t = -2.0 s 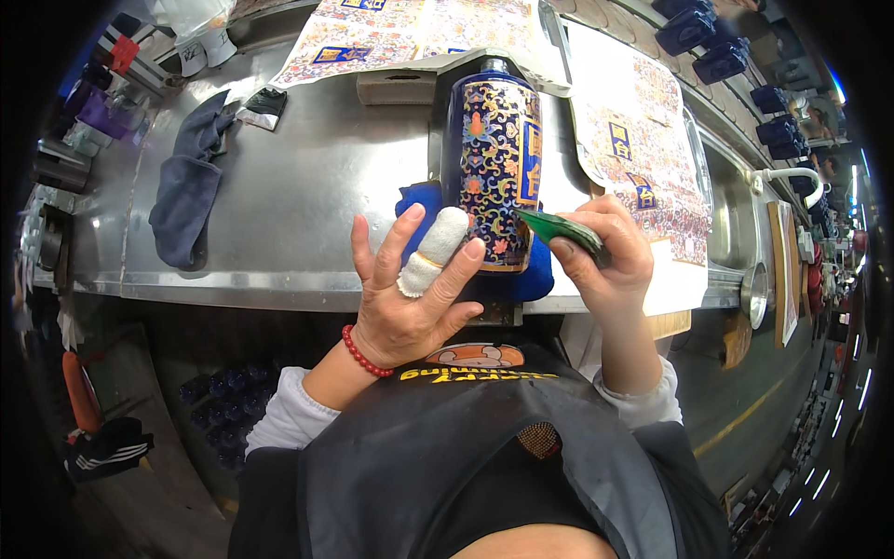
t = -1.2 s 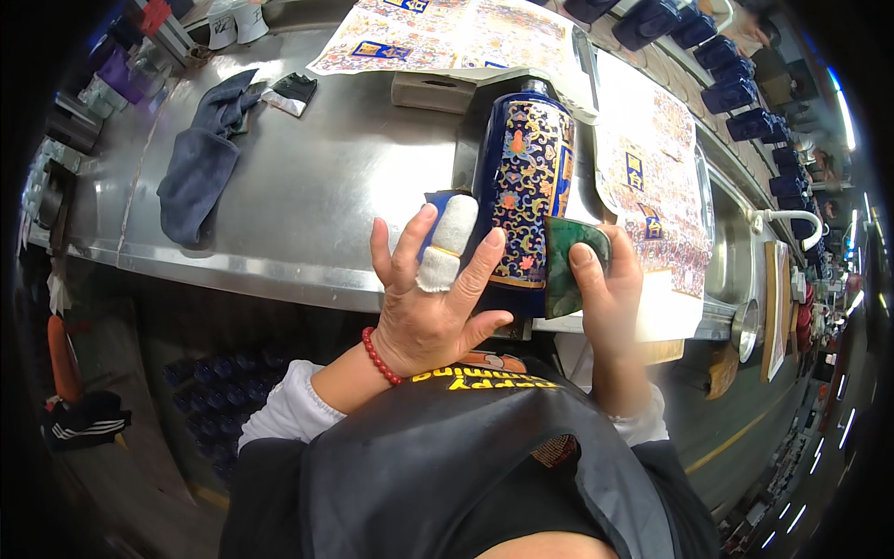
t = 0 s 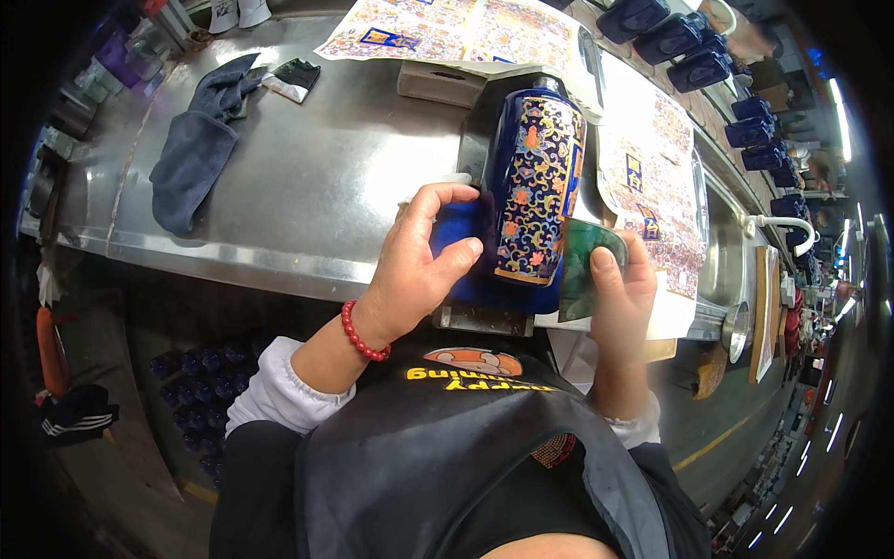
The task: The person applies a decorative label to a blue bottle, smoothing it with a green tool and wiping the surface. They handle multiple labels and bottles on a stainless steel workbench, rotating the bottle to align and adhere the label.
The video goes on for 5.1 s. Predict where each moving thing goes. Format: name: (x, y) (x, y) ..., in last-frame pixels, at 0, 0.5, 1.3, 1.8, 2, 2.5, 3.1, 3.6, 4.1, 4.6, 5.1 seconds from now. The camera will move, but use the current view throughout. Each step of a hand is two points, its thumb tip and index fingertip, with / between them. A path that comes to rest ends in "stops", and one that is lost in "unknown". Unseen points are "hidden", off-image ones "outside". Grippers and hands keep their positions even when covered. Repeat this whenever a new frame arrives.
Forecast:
green plastic scraper: (590, 266) (596, 270) (595, 276) (591, 275) (589, 274) (591, 274) (598, 284) (556, 296) (567, 296) (603, 260) (599, 280)
left hand: (475, 242)/(469, 192) (471, 260)/(463, 195) (486, 234)/(475, 172) (490, 232)/(475, 169) (490, 231)/(476, 166) (490, 238)/(478, 163) (505, 285)/(497, 175) (494, 230)/(480, 138) (506, 227)/(489, 124) (512, 265)/(478, 149) (507, 285)/(473, 175)
right hand: (594, 248)/(593, 245) (603, 248)/(599, 244) (597, 262)/(601, 235) (595, 261)/(600, 235) (594, 263)/(598, 235) (596, 272)/(607, 237) (593, 291)/(611, 257) (558, 331)/(560, 298) (568, 319)/(575, 285) (597, 279)/(618, 240) (597, 281)/(608, 254)

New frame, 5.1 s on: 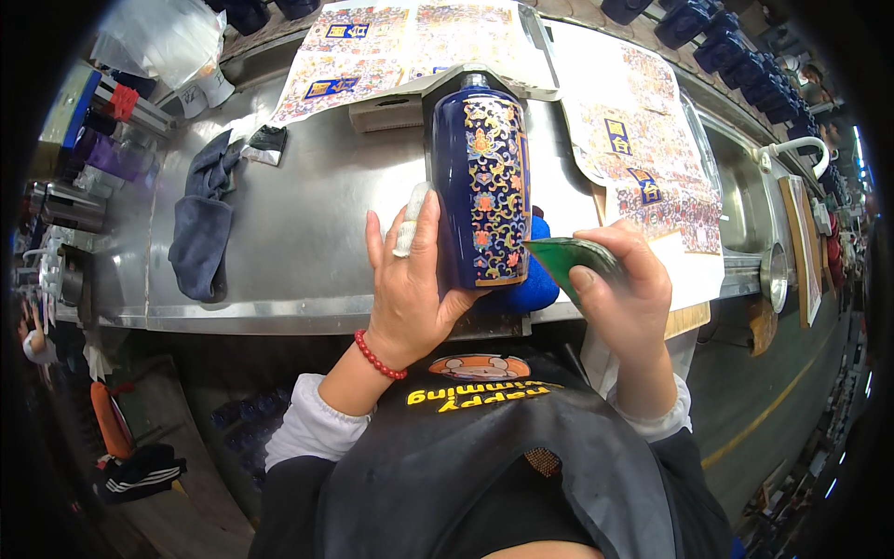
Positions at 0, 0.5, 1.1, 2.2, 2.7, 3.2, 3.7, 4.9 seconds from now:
green plastic scraper: (574, 266) (550, 326) (556, 309) (552, 241) (583, 233) (481, 292) (546, 323) (483, 300)
left hand: (491, 289)/(427, 194) (465, 293)/(424, 195) (461, 288)/(421, 202) (440, 211)/(429, 155) (454, 216)/(435, 134) (455, 246)/(437, 155) (463, 282)/(435, 178) (455, 255)/(435, 176)
right hand: (574, 267)/(578, 235) (551, 330)/(556, 311) (559, 314)/(568, 280) (568, 262)/(565, 217) (587, 243)/(590, 202) (487, 350)/(470, 311) (547, 335)/(563, 303) (482, 357)/(474, 323)

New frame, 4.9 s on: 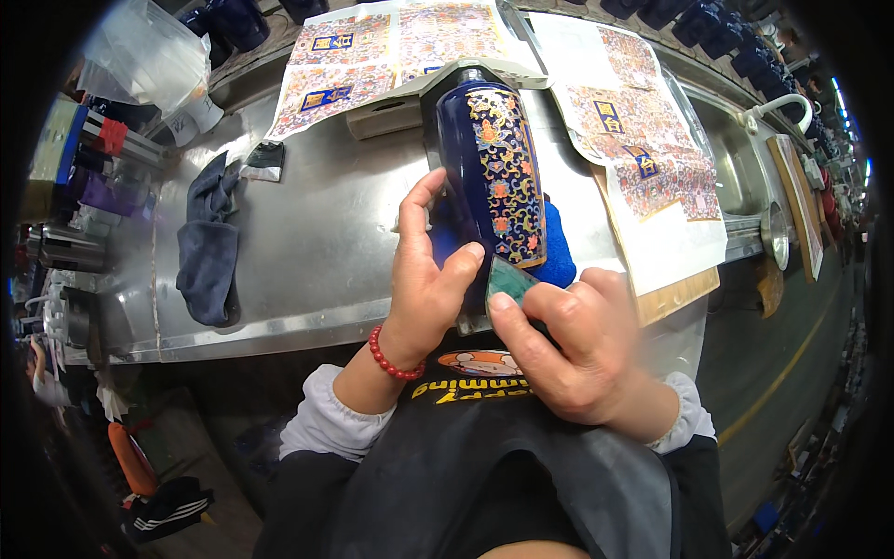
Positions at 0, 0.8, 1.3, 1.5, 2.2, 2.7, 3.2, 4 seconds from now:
green plastic scraper: (510, 284) (500, 262) (500, 262) (504, 260) (511, 258) (516, 262) stops
left hand: (472, 245)/(442, 172) (474, 249)/(451, 176) (475, 253)/(451, 179) (476, 253)/(451, 179) (475, 261)/(480, 220) (477, 258)/(505, 230) stops
right hand: (515, 341)/(506, 306) (493, 321)/(487, 282) (495, 318)/(484, 276) (502, 314)/(486, 273) (513, 312)/(505, 267) (523, 312)/(513, 267) stops

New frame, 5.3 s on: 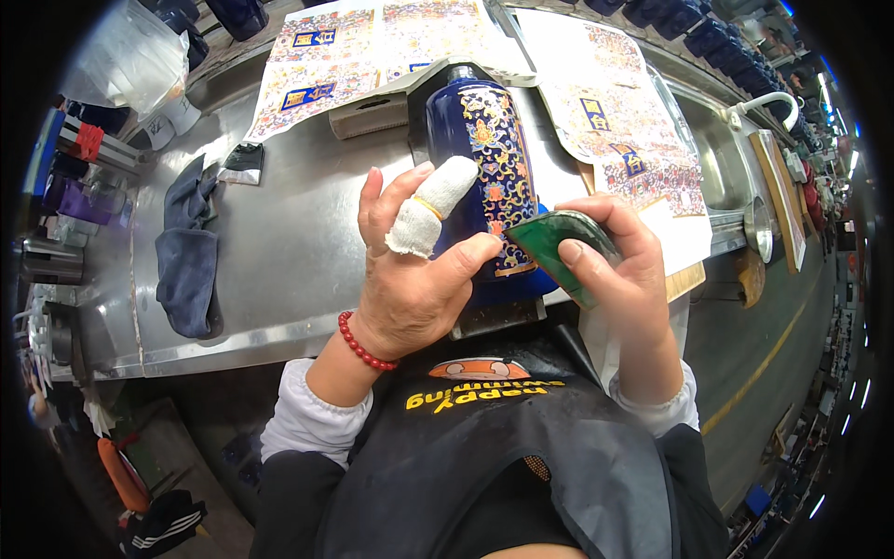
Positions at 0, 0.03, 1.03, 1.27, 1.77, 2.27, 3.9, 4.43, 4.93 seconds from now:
green plastic scraper: (562, 250) (562, 251) (563, 246) (512, 273) (570, 252) (568, 249) hidden hidden hidden
left hand: (446, 262)/(496, 240) (449, 262)/(495, 242) (451, 269)/(482, 256) (435, 266)/(461, 242) (477, 245)/(441, 175) (475, 275)/(457, 217) (485, 210)/(436, 116) (495, 195)/(445, 104) (510, 202)/(480, 109)
right hand: (564, 250)/(559, 215) (564, 251)/(559, 216) (561, 255)/(559, 217) (549, 295)/(524, 281) (564, 263)/(567, 229) (568, 260)/(577, 229) (519, 266)/(543, 196) (521, 264)/(537, 195) (512, 258)/(516, 211)

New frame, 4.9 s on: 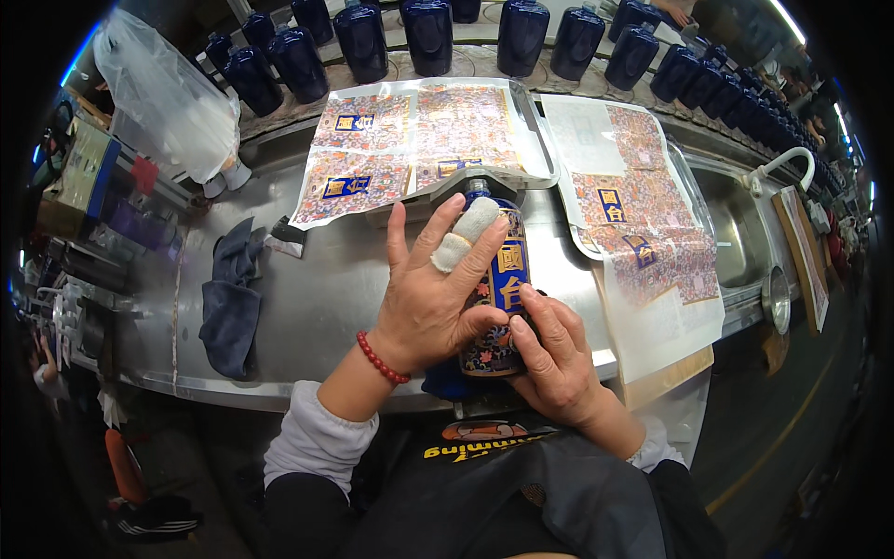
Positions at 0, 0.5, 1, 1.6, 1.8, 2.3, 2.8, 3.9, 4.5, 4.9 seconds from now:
green plastic scraper: hidden hidden (557, 258) (525, 244) (557, 212) (543, 230) (549, 264) (545, 271) stops
left hand: (507, 312)/(489, 222) (486, 307)/(469, 218) (486, 314)/(465, 229) (508, 363)/(478, 285) (504, 366)/(458, 287) (497, 369)/(437, 287) (502, 390)/(436, 263) (489, 294)/(462, 215) (539, 316)/(501, 212) (534, 315)/(491, 220)
right hand: (513, 353)/(513, 318) (514, 353)/(517, 316) (546, 263)/(553, 227) (521, 240)/(526, 218) (536, 200)/(539, 189) (536, 208)/(532, 202) (553, 240)/(547, 230) (546, 251)/(545, 245) stops

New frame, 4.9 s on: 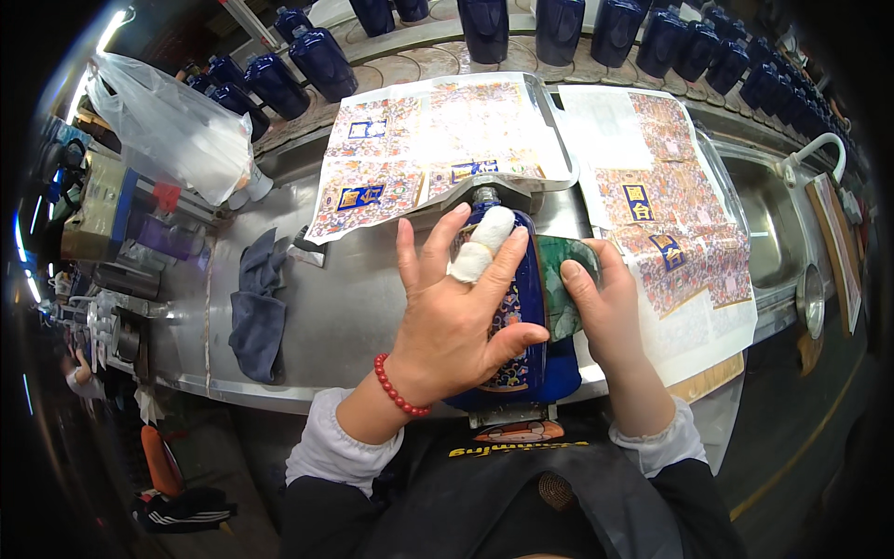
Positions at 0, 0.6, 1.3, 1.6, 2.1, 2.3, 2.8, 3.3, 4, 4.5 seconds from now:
green plastic scraper: (564, 282) (580, 248) (562, 204) (561, 208) (554, 206) (567, 203) (575, 217) (566, 218) (560, 218) (569, 244)
left hand: (543, 334)/(500, 232) (510, 382)/(469, 306) (508, 376)/(473, 298) (511, 379)/(480, 302) (514, 383)/(481, 306) (512, 384)/(481, 307) (519, 387)/(481, 304) (518, 388)/(473, 301) (514, 396)/(456, 300) (506, 327)/(488, 230)
right hand: (564, 263)/(565, 254) (576, 238)/(582, 214) (577, 221)/(547, 182) (565, 238)/(519, 214) (556, 232)/(520, 218) (566, 233)/(529, 216) (570, 242)/(535, 219) (566, 244)/(529, 218) (565, 240)/(523, 217) (577, 276)/(541, 234)

